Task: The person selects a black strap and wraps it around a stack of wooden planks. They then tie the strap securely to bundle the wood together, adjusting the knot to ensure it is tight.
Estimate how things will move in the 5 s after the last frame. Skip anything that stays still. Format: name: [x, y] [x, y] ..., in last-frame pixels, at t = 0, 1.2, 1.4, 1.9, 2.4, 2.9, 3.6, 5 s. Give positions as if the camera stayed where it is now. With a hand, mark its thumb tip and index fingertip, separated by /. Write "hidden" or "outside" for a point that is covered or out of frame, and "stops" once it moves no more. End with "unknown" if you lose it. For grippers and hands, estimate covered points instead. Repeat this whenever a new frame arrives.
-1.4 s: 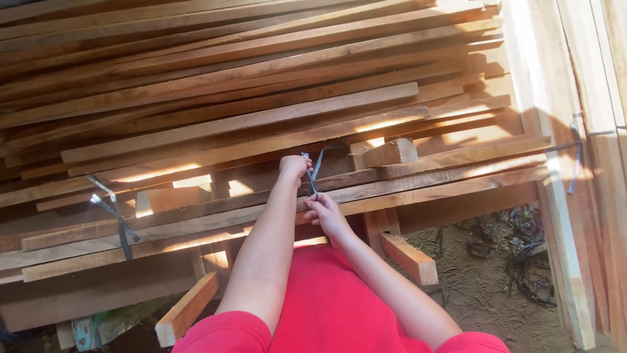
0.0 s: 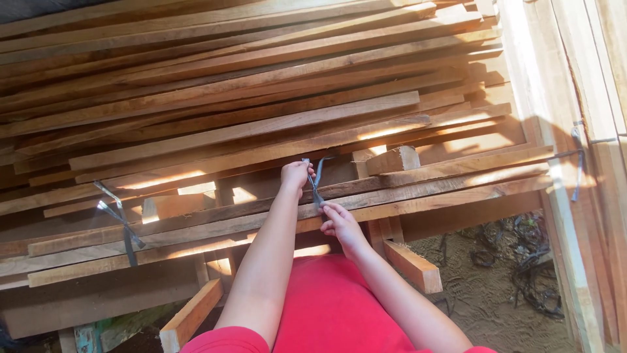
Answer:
strap-tied bundle of wooden planks: [294, 212] [294, 212] [294, 212] [294, 212] [294, 212] [294, 212] [282, 214] [285, 245]
left hand: [306, 162]/[311, 164] [276, 202]/[268, 197] [277, 202]/[268, 197] [277, 204]/[268, 198] [277, 205]/[268, 199] [276, 204]/[268, 199] [256, 200]/[250, 206] [275, 279]/[245, 255]
right hand: [326, 208]/[321, 204] [315, 209]/[322, 187] [316, 207]/[322, 187] [317, 209]/[322, 188] [318, 207]/[318, 187] [319, 209]/[319, 187] [298, 192]/[324, 197] [317, 267]/[313, 229]

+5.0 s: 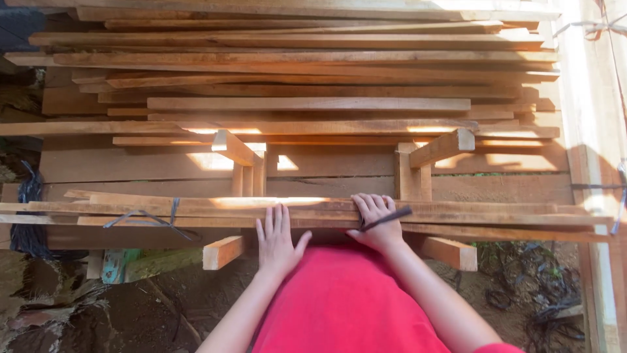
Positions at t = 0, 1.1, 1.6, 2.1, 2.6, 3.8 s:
strap-tied bundle of wooden planks: [318, 213] [306, 209] [301, 211] [300, 211] [300, 212] [303, 184]
left hand: [310, 235]/[285, 209] [263, 181]/[282, 205] [259, 203]/[272, 213] [262, 203]/[277, 210] [260, 209]/[275, 210] [271, 190]/[281, 195]
right hand: [351, 233]/[353, 196] [321, 230]/[324, 201] [312, 235]/[310, 203] [310, 232]/[315, 198] [326, 230]/[325, 203] [326, 188]/[322, 155]

